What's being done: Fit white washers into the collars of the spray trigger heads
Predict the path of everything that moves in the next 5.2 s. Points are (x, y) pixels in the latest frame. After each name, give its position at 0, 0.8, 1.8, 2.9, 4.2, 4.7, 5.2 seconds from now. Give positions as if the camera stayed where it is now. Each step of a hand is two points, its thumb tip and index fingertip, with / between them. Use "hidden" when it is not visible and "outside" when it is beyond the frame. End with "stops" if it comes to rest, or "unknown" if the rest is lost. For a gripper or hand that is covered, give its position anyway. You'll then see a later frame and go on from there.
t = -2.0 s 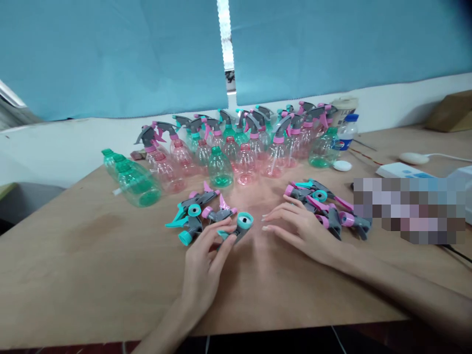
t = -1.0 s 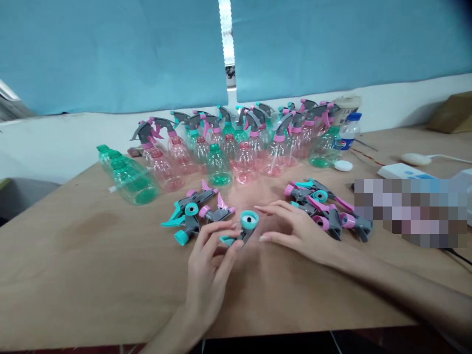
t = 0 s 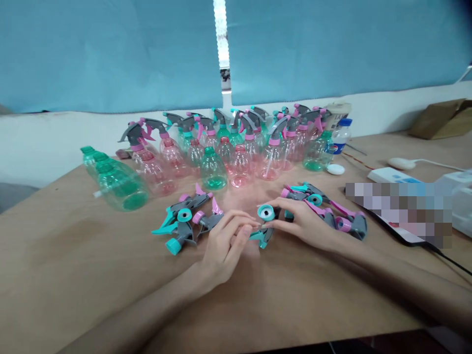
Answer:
teal and grey spray trigger head: (265, 224) (264, 240) (267, 241) (265, 234) (267, 242) (271, 244) (274, 251)
white washer: (266, 212) (259, 226) hidden hidden (260, 232) (260, 232) (258, 229)
left hand: (247, 226)/(260, 229) (257, 237)/(260, 227) (254, 227)/(261, 227) (258, 240)/(267, 235) (263, 242)/(263, 230) (263, 245)/(264, 232) (265, 244)/(264, 239)
right hand: (266, 222)/(262, 214) (259, 238)/(246, 220) (256, 236)/(250, 232) (266, 231)/(253, 217) (261, 241)/(250, 227) (261, 245)/(259, 224) (265, 250)/(258, 216)

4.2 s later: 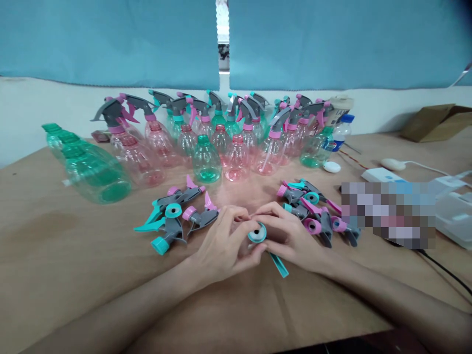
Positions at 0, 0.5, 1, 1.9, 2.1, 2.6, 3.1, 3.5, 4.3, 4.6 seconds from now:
teal and grey spray trigger head: (265, 244) (268, 246) (270, 253) (252, 221) (254, 221) stops
white washer: (257, 233) (257, 233) (255, 229) (252, 222) (254, 223) (255, 228) stops
left hand: (260, 244)/(261, 231) (259, 247)/(261, 233) (262, 245)/(260, 240) (259, 233)/(253, 222) (259, 234)/(260, 225) (255, 233)/(257, 228) (254, 235)/(261, 228) (253, 235)/(263, 228) (251, 231)/(259, 226) (247, 229)/(256, 226)
right hand: (258, 242)/(247, 227) (257, 246)/(256, 224) (261, 252)/(254, 215) (254, 234)/(248, 218) (256, 230)/(248, 217) (255, 236)/(245, 219) (255, 235)/(250, 219) (256, 232)/(251, 219) (254, 236)/(251, 220) (254, 236)/(252, 222)

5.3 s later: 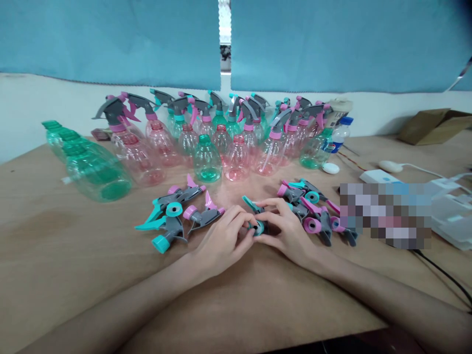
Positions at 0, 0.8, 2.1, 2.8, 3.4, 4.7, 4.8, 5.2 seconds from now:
white washer: (257, 227) (251, 233) (243, 213) (258, 229) hidden (261, 229) stops
left hand: (250, 232)/(256, 230) (249, 237)/(250, 239) (241, 212)/(243, 207) (256, 232)/(256, 232) (265, 250)/(264, 240) (255, 239)/(260, 232) (257, 240)/(261, 231) (261, 252)/(265, 239)
right hand: (254, 235)/(252, 224) (254, 237)/(254, 223) (255, 233)/(255, 216) (254, 245)/(250, 225) (257, 238)/(253, 220) (257, 242)/(253, 225) (257, 241)/(254, 225) (255, 246)/(250, 225)

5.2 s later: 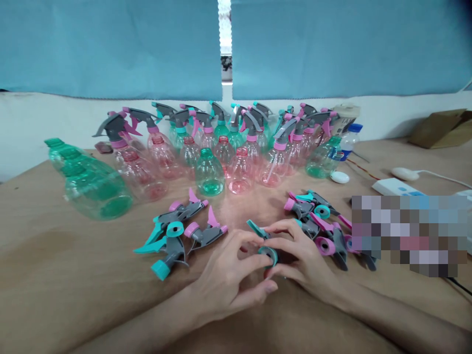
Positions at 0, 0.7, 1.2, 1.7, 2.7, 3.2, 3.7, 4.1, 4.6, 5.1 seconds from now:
teal and grey spray trigger head: (266, 249) (266, 244) (241, 207) (192, 221) (207, 212) stops
white washer: (270, 252) (268, 253) (234, 212) hidden hidden hidden hidden hidden hidden hidden
teal and grey spray trigger head: (308, 227) (308, 227) hidden hidden (303, 222) (304, 209) (266, 233) stops
white washer: hidden hidden hidden hidden hidden (302, 203) (260, 236) (262, 241) stops
left hand: (272, 284)/(275, 266) (260, 257)/(260, 251) (256, 260)/(256, 260) (258, 266)/(258, 259) (253, 252)/(258, 253) (250, 252)/(256, 249) (249, 246)/(254, 245) (254, 251)/(261, 242) (257, 256)/(267, 239) (255, 244)/(265, 242)
right hand: (263, 273)/(258, 248) (263, 265)/(261, 247) (227, 224)/(231, 207) (178, 255)/(179, 219) (288, 237)/(295, 228) (297, 218)/(290, 207) (259, 246)/(257, 233) (260, 248)/(262, 237) stops

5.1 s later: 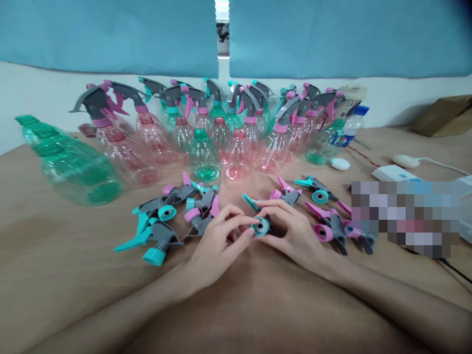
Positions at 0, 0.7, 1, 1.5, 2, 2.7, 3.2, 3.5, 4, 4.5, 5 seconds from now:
white washer: (260, 226) (257, 232) (256, 234) (252, 234) (259, 235) (257, 229) (260, 226) stops
left hand: (251, 229)/(261, 228) (251, 235)/(254, 234) (251, 242)/(254, 238) (246, 240)/(250, 236) (254, 247)/(253, 247) (253, 235)/(249, 239) (256, 246)/(263, 239) (260, 251)/(265, 240) (263, 252)/(268, 235) (262, 255)/(268, 241) (265, 259)/(271, 243)

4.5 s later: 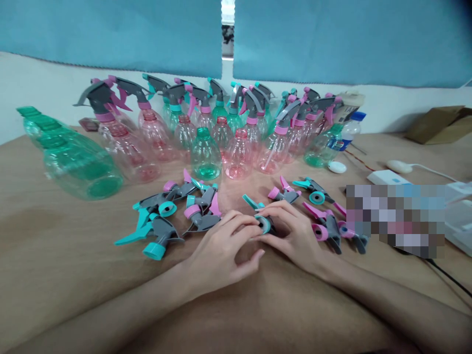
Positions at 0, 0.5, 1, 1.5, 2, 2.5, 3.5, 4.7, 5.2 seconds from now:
teal and grey spray trigger head: (263, 220) (262, 222) (261, 219) (260, 221) (259, 218) (219, 167) (202, 194) stops
white washer: (263, 225) (262, 225) (262, 224) (261, 223) (260, 221) (216, 170) (206, 204) stops
pink and grey spray trigger head: (287, 194) (287, 194) (287, 194) (287, 194) (287, 194) (286, 195) (285, 199) (258, 217) (259, 218)
left hand: (260, 251)/(266, 238) (263, 255)/(269, 239) (260, 246)/(269, 233) (256, 247)/(261, 235) (250, 230)/(253, 224) (251, 239)/(249, 240) (248, 238)/(247, 242) (250, 236)/(259, 223) (252, 235)/(261, 224)
right hand: (259, 231)/(258, 219) (256, 236)/(255, 221) (258, 231)/(256, 219) (256, 238)/(257, 222) (256, 232)/(255, 216) (195, 190)/(203, 170) (282, 207)/(282, 194) (256, 234)/(251, 219) (254, 236)/(252, 223)

